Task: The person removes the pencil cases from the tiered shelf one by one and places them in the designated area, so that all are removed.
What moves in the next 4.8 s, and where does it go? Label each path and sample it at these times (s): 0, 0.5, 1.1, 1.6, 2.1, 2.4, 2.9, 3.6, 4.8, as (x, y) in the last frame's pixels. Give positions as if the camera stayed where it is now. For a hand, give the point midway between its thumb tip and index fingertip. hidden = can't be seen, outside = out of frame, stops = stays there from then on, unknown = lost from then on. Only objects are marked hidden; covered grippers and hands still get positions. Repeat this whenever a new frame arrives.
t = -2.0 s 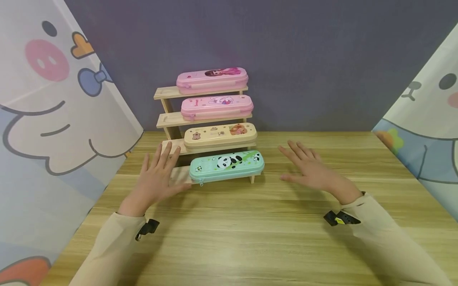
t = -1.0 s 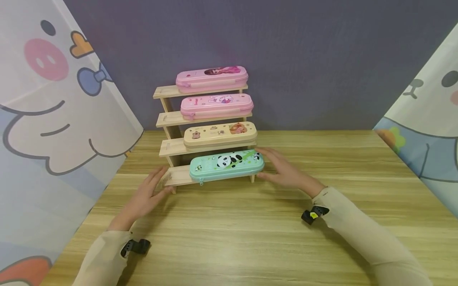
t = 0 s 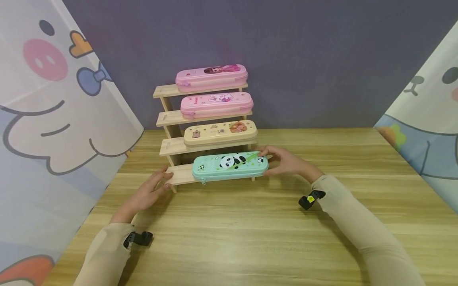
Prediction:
mint green panda pencil case: (230, 165) (244, 165) (276, 163) (302, 164) (308, 154) (303, 148) (295, 137) (289, 134) (285, 143)
right hand: (262, 169) (279, 171) (315, 173) (343, 175) (345, 170) (335, 165) (318, 157) (301, 150) (290, 154)

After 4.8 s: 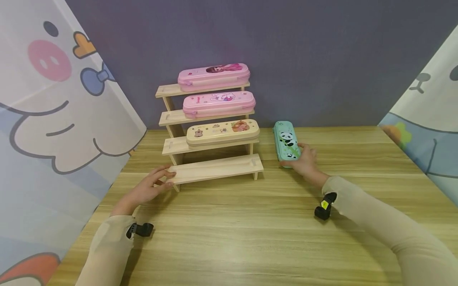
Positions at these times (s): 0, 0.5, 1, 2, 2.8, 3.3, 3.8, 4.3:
cream yellow cartoon pencil case: (223, 131) (223, 131) (223, 131) (223, 131) (222, 131) (223, 131) (224, 133) (239, 132)
right hand: (292, 153) (295, 154) (300, 144) (271, 130) (252, 125) (251, 127) (253, 131) (269, 130)

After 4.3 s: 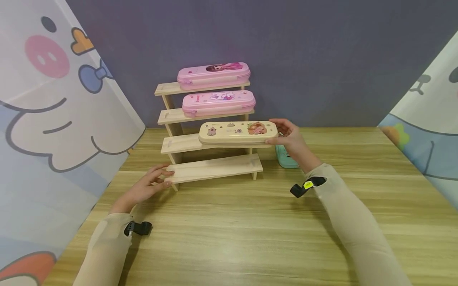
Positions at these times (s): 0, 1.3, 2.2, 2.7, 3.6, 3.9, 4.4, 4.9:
cream yellow cartoon pencil case: (238, 132) (292, 130) (312, 124) (318, 122) (318, 131) (317, 134) (313, 139) (310, 141)
right hand: (269, 130) (327, 135) (346, 132) (347, 131) (340, 137) (336, 139) (329, 147) (321, 152)

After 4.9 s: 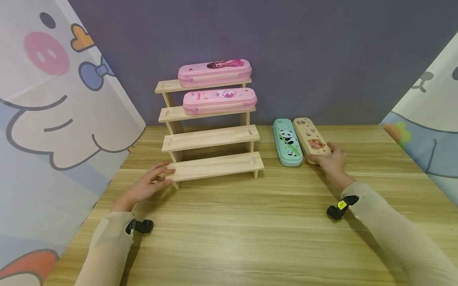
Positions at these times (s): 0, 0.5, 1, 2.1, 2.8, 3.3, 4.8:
right hand: (322, 150) (321, 150) (329, 144) (303, 122) (280, 109) (265, 102) (245, 96)

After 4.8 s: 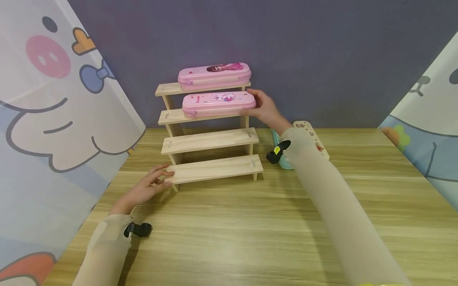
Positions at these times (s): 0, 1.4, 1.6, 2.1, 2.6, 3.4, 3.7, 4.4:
pink bunny pencil case: (219, 102) (252, 114) (265, 113) (294, 113) (318, 113) (337, 118) (340, 124) (341, 132)
right hand: (244, 99) (283, 120) (295, 122) (325, 128) (349, 129) (359, 132) (359, 136) (356, 142)

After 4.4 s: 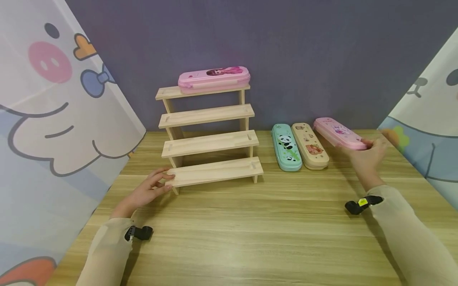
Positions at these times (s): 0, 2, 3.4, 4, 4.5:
pink bunny pencil case: (340, 133) hidden hidden (335, 144) (335, 144)

